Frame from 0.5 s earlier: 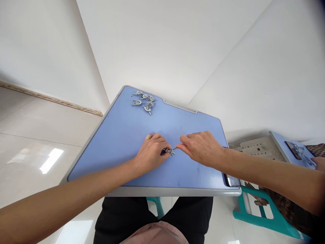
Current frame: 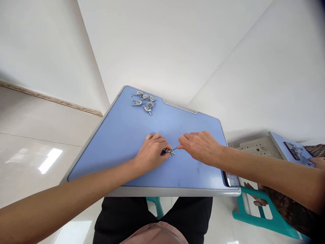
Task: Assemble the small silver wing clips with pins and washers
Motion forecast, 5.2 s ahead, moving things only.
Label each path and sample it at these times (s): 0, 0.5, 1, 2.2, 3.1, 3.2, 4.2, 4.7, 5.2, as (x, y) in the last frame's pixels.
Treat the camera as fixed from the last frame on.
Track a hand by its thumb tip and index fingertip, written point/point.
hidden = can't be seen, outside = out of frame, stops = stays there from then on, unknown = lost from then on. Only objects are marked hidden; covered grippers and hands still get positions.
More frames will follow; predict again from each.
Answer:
left hand: (168, 151)/(170, 152) (168, 152)/(171, 152) (165, 152)/(173, 146) (164, 151)/(172, 147) (166, 152)/(168, 152) (166, 152)/(168, 153) (167, 152)/(171, 148) (169, 151)/(171, 153) (168, 153)/(170, 153)
right hand: (180, 147)/(184, 144) (186, 145)/(192, 154) (185, 146)/(188, 154) (183, 153)/(182, 151) (178, 150)/(177, 147) (175, 148)/(177, 145) (183, 145)/(181, 147) (184, 151)/(182, 156) (172, 142)/(181, 147)

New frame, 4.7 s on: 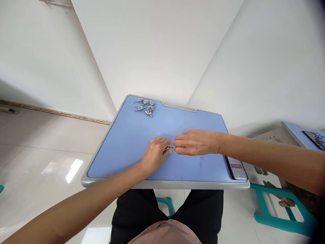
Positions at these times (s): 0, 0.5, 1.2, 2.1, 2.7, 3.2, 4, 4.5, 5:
small clear-handled screwdriver: (178, 145) (176, 142) (179, 142) (184, 140) (184, 142) (183, 141) (186, 132) (176, 139) (185, 131)
left hand: (170, 148)/(172, 149) (170, 150)/(171, 150) (171, 151)/(174, 146) (175, 154)/(174, 148) (171, 150)/(171, 149) stops
right hand: (181, 144)/(181, 151) (170, 138)/(180, 143) (180, 143)/(175, 144) (179, 141)/(179, 143) (177, 143)/(180, 145) (176, 141)/(180, 143) (182, 138)/(177, 138) (175, 146)/(173, 147) (179, 142)/(179, 141)

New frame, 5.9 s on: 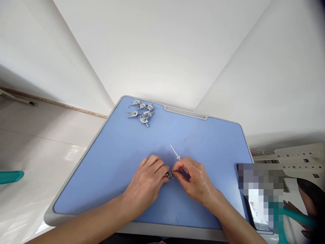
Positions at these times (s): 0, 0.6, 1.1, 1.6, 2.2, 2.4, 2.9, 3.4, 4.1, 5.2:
small clear-handled screwdriver: (180, 159) (182, 157) (177, 160) (182, 159) (177, 173) (178, 170) (178, 174) (177, 177) (178, 178) (188, 181)
right hand: (177, 171)/(176, 173) (178, 166)/(177, 169) (178, 167)/(172, 171) (180, 166)/(176, 172) (177, 174)/(172, 184) (177, 173)/(173, 182) (176, 175)/(172, 185) (176, 177)/(174, 186) (175, 180)/(167, 181) (188, 183)/(180, 175)

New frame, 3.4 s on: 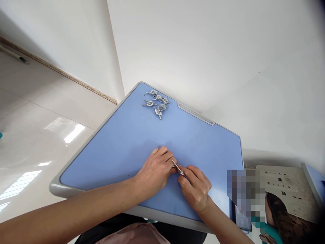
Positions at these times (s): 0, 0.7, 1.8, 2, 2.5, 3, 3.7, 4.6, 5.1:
small clear-handled screwdriver: (182, 174) (184, 174) (198, 179) (193, 171) (192, 171) (187, 169) (191, 172) (189, 169) (189, 165)
right hand: (182, 173)/(179, 181) (180, 175)/(174, 175) (198, 181)/(192, 172) (195, 172)/(193, 170) (194, 171)/(194, 172) (185, 170)/(192, 168) (188, 174)/(200, 176) (187, 168)/(196, 171) (183, 169)/(196, 170)

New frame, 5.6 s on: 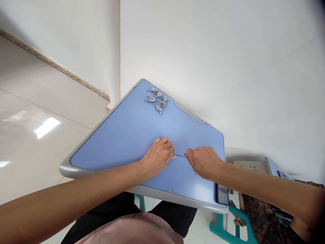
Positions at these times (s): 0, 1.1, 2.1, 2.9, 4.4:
small silver wing clip: (173, 155) (172, 155) (169, 160) (171, 161) (166, 158)
small clear-handled screwdriver: (187, 157) (184, 157) (176, 163) (175, 166) (184, 164)
left hand: (173, 155)/(170, 158) (173, 156)/(171, 157) (166, 159)/(166, 158) (167, 160)/(181, 150) (169, 161)/(169, 160)
right hand: (192, 156)/(191, 163) (181, 160)/(181, 159) (174, 164)/(174, 172) (174, 167)/(175, 175) (186, 165)/(182, 164)

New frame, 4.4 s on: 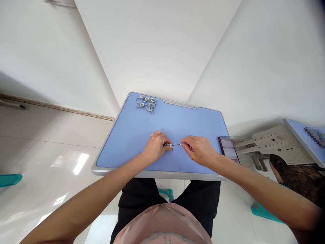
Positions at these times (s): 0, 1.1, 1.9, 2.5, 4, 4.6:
small clear-handled screwdriver: (183, 144) (179, 140) (181, 139) (178, 143) (176, 159) (180, 151)
right hand: (184, 144)/(181, 145) (180, 141)/(181, 139) (183, 141)/(186, 145) (174, 145)/(175, 146) (177, 154)/(173, 155) (181, 146)/(177, 149)

